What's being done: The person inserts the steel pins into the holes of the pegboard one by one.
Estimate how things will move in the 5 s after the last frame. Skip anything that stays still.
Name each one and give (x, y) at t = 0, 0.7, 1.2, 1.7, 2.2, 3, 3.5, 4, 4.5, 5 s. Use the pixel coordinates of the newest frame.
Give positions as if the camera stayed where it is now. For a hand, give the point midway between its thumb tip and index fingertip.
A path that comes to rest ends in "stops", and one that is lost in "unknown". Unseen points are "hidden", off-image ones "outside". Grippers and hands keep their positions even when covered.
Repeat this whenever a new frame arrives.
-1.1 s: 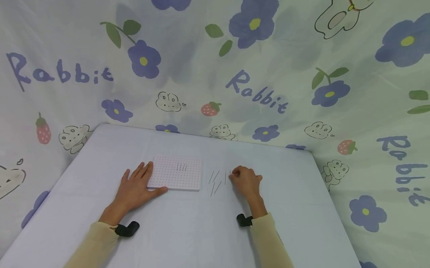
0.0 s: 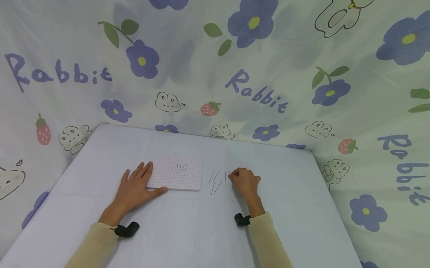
thin steel pin: hidden (229, 175) (228, 174) (228, 175) (228, 175) (212, 163) (198, 161) (191, 166) (189, 167) (188, 168)
right hand: (224, 177) (224, 177) (224, 177) (224, 177) (225, 177) (206, 167) (191, 162) (185, 165) (183, 167) (182, 169)

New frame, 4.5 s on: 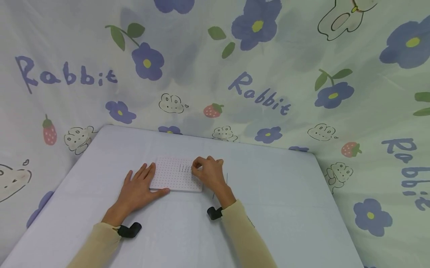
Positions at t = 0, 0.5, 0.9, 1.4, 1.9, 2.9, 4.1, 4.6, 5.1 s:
right hand: (185, 168) (184, 170) (185, 171) (196, 167) (217, 172) (221, 179) (222, 181) stops

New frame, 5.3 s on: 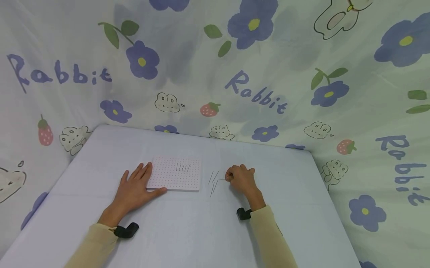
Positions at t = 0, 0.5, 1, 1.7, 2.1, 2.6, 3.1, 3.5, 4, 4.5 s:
thin steel pin: (223, 179) (223, 178) (216, 172) (201, 160) (194, 163) (192, 167) stops
right hand: (221, 180) (221, 181) (213, 174) (195, 165) (187, 166) (185, 168) (184, 168) (184, 170) (185, 170) (201, 168)

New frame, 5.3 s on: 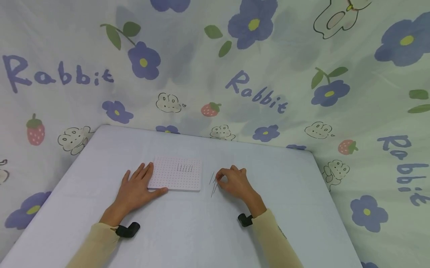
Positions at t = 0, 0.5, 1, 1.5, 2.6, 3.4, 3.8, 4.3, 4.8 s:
thin steel pin: (215, 188) (216, 187) (215, 188) (215, 187) (215, 182) (197, 167) (193, 170) stops
right hand: (210, 182) (210, 185) (211, 188) (211, 189) (211, 185) (190, 168) (186, 171) stops

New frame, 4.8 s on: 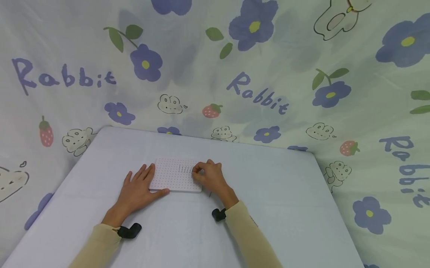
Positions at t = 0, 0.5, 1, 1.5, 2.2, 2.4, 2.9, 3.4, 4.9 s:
thin steel pin: (216, 179) (216, 179) (216, 179) (217, 178) (216, 180) (216, 179) (217, 180) (214, 169) (193, 173)
right hand: (186, 175) (191, 172) (206, 174) (209, 177) (212, 180) (212, 181) (213, 181) (208, 173) (187, 174)

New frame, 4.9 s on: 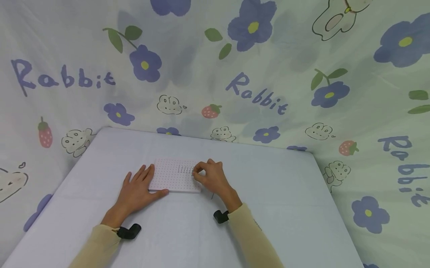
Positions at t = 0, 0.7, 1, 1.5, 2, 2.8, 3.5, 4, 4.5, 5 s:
thin steel pin: (213, 196) (213, 196) (213, 196) (213, 196) (213, 196) (213, 193) (212, 192) (208, 184) (200, 173) (196, 176)
right hand: (186, 174) (185, 177) (186, 177) (193, 176) (205, 186) (207, 193) (209, 190) (204, 184) (195, 178) (189, 178)

